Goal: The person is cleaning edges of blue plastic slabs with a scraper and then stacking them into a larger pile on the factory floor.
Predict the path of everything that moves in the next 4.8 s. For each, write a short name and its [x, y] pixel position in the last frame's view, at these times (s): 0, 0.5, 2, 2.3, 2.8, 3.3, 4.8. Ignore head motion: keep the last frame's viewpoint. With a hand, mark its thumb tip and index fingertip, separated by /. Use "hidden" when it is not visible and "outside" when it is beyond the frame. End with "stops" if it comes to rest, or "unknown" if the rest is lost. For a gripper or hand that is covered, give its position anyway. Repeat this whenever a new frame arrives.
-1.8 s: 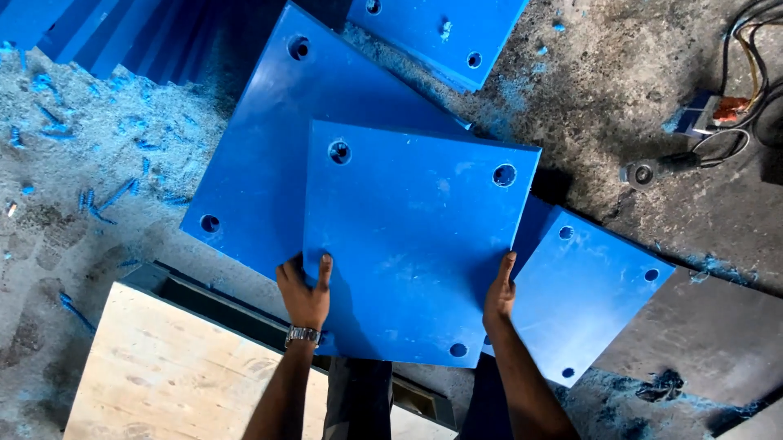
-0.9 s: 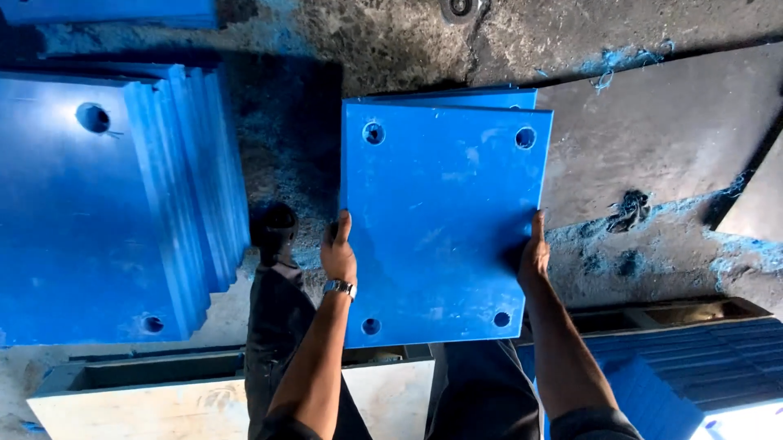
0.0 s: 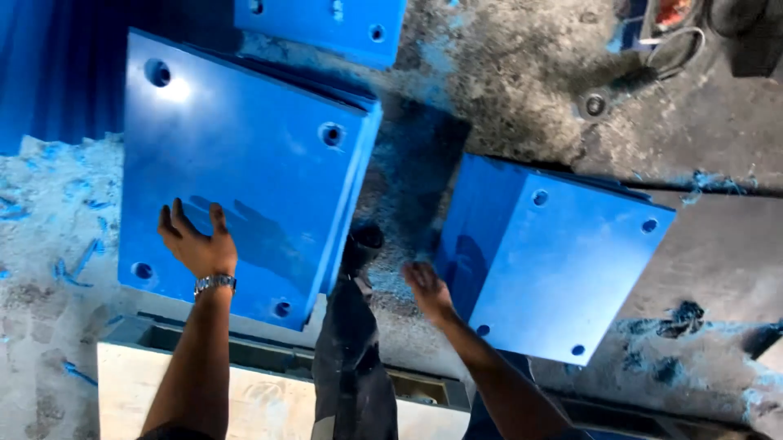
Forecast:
blue plastic slab with four holes: [235, 186] [263, 181] [558, 293] [572, 275] [596, 288] stops
bunch of blue plastic slabs: hidden hidden [243, 182] [243, 182] [243, 182] [265, 183] [453, 294]
left hand: [219, 205]/[179, 200] [170, 170]/[151, 184] [467, 263]/[456, 259] [480, 271]/[468, 271] [311, 244]/[292, 238] [203, 178]/[151, 170] [353, 265]/[350, 260]
right hand: [413, 275]/[410, 267] [346, 224]/[365, 231] [663, 308]/[626, 312] [632, 302]/[630, 311] [541, 274]/[560, 268] [333, 225]/[362, 230] [567, 305]/[546, 300]

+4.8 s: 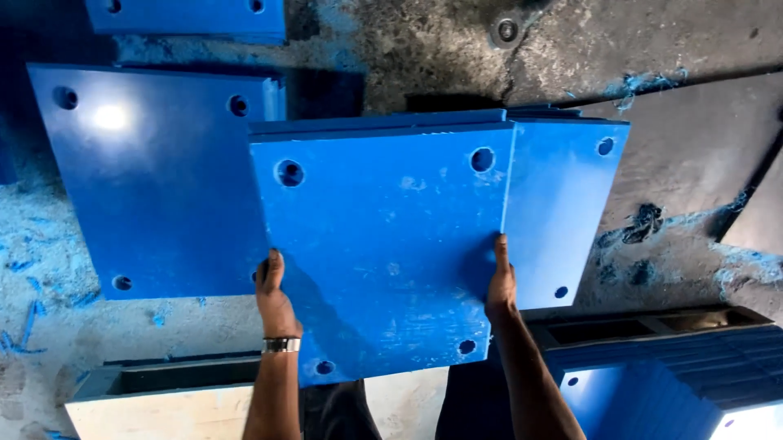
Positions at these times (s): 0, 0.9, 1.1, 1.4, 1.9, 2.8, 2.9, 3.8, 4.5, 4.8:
bunch of blue plastic slabs: [385, 259] [542, 242] [549, 236] [549, 236] [549, 236] [549, 236] [549, 236] hidden hidden hidden
blue plastic slab with four holes: [165, 189] [165, 189] [165, 189] [165, 189] [187, 183] [225, 203] [231, 213] [561, 249] [571, 263] [571, 263]
bunch of blue plastic slabs: hidden hidden hidden hidden hidden [145, 114] [145, 114] [145, 114] [145, 114] [188, 177]
left hand: [275, 258]/[279, 254] [427, 263]/[416, 257] [323, 253]/[309, 253] [138, 231]/[93, 244] [152, 233]/[140, 247] [131, 247]/[147, 245] [111, 256]/[133, 245] [470, 264]/[448, 254] [279, 253]/[268, 257] [153, 214]/[108, 222]
right hand: [503, 240]/[490, 240] [594, 236]/[617, 236] [525, 228]/[551, 217] [315, 229]/[320, 219] [315, 185]/[318, 209] [374, 172]/[373, 171] [388, 195]/[395, 196] [628, 263]/[624, 266] [424, 256]/[445, 236] [309, 225]/[323, 216]

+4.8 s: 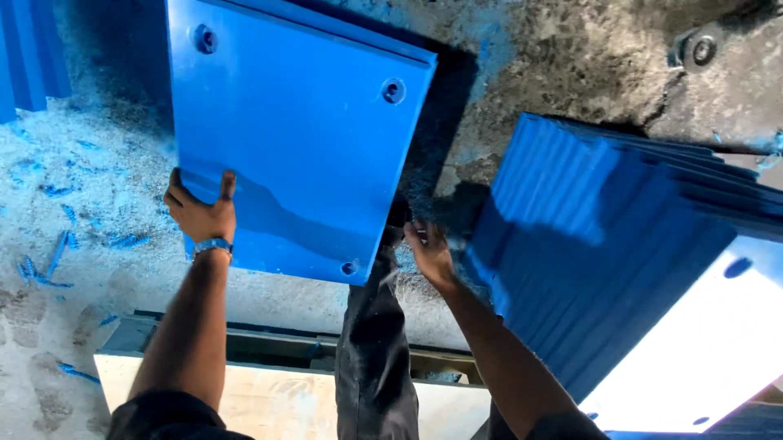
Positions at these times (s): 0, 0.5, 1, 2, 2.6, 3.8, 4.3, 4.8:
bunch of blue plastic slabs: [294, 147] [319, 153] [377, 181] [725, 425] outside [751, 393] [703, 357] [743, 404]
left hand: [236, 176]/[183, 173] [245, 176]/[219, 176] [297, 188]/[287, 190] [564, 393]/[525, 354] [639, 379]/[573, 337] [656, 381]/[596, 350] [680, 396]/[608, 361] [705, 406]/[630, 371]
right hand: [408, 230]/[419, 219] [428, 183]/[427, 188] [495, 189]/[479, 192] outside/[746, 415] outside outside/[779, 385] [746, 375]/[723, 366] outside

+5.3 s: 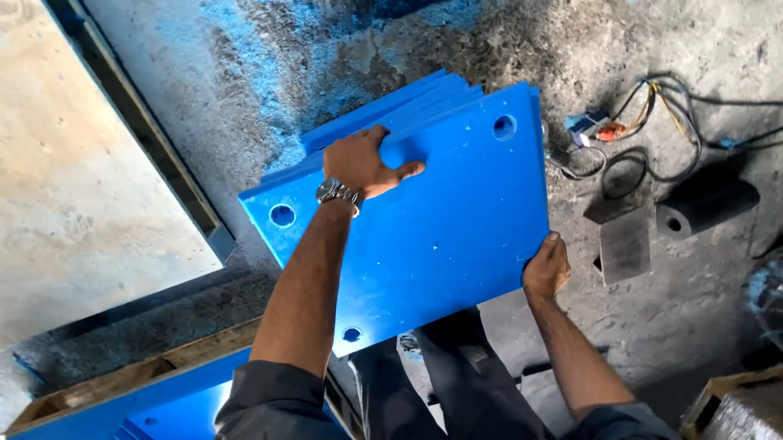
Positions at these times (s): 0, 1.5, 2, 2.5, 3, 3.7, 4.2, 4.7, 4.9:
bunch of blue plastic slabs: [410, 226] [437, 203] stops
left hand: [424, 171]/[382, 135] [418, 142]/[388, 122] [397, 132]/[386, 118] [216, 127]/[212, 135] outside outside outside outside outside
right hand: [553, 233]/[544, 237] [478, 175]/[530, 174] [436, 137]/[482, 145] [433, 133]/[486, 140] [436, 181]/[476, 203] [348, 47]/[341, 48] [391, 16]/[378, 48] [383, 37]/[370, 53] [375, 20]/[381, 20]

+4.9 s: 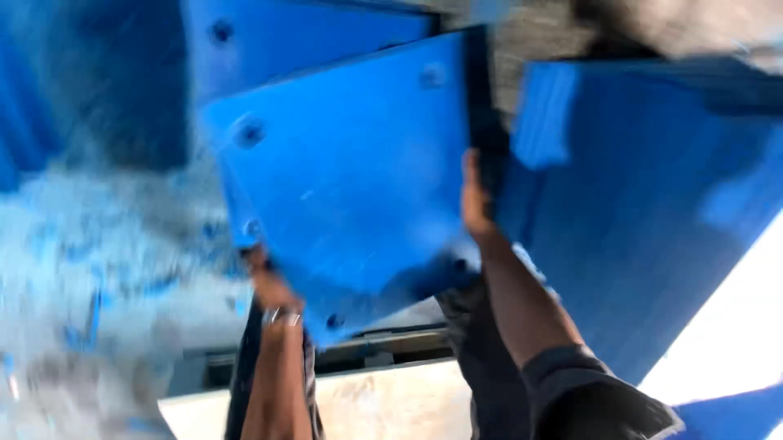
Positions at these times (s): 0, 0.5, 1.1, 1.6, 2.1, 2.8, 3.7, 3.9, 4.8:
bunch of blue plastic slabs: [349, 183] [426, 316] [773, 296] outside outside stops
bunch of blue plastic slabs: [281, 49] [281, 49] [281, 49] [281, 49] [281, 49] [315, 116] [364, 135] [355, 137] [341, 167]
left hand: [275, 263]/[268, 248] outside/[341, 420] [646, 350]/[616, 316] [675, 362]/[625, 318] [308, 242]/[302, 238] [256, 166]/[240, 169] [264, 166]/[273, 172] [277, 178]/[268, 179] [226, 213]/[227, 193]
right hand: [478, 180]/[469, 162] [715, 344]/[652, 331] outside outside [493, 251]/[510, 228] [433, 129]/[439, 134] [464, 145]/[462, 144] [462, 134]/[457, 134] [459, 162]/[453, 158]

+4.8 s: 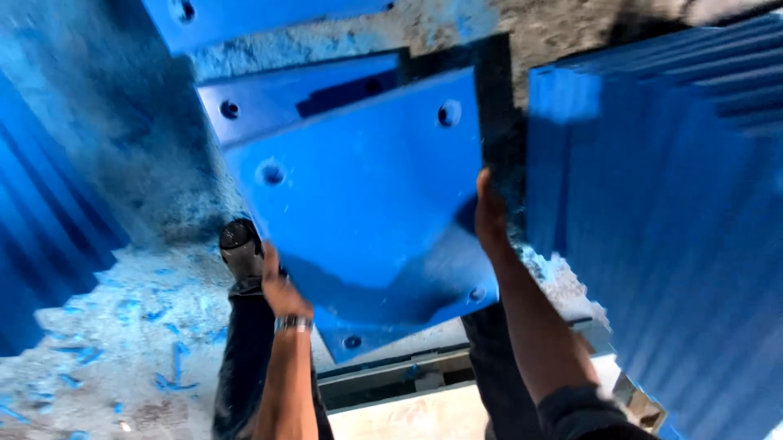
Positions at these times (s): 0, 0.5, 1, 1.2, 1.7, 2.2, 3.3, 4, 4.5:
bunch of blue plastic slabs: [367, 214] [534, 412] outside outside outside stops
scuffed blue plastic slab with four holes: [281, 100] [281, 100] [281, 100] [281, 100] [281, 100] [327, 153] [331, 161] [334, 272] outside
left hand: [276, 265]/[274, 244] [332, 422]/[340, 374] outside outside/[727, 370] [350, 308]/[339, 312] [282, 247]/[276, 247] [242, 190]/[246, 186] [217, 290]/[225, 278] outside
right hand: [485, 179]/[480, 171] outside outside outside outside [419, 223]/[421, 223] [425, 221]/[434, 225] [474, 337]/[474, 327] outside

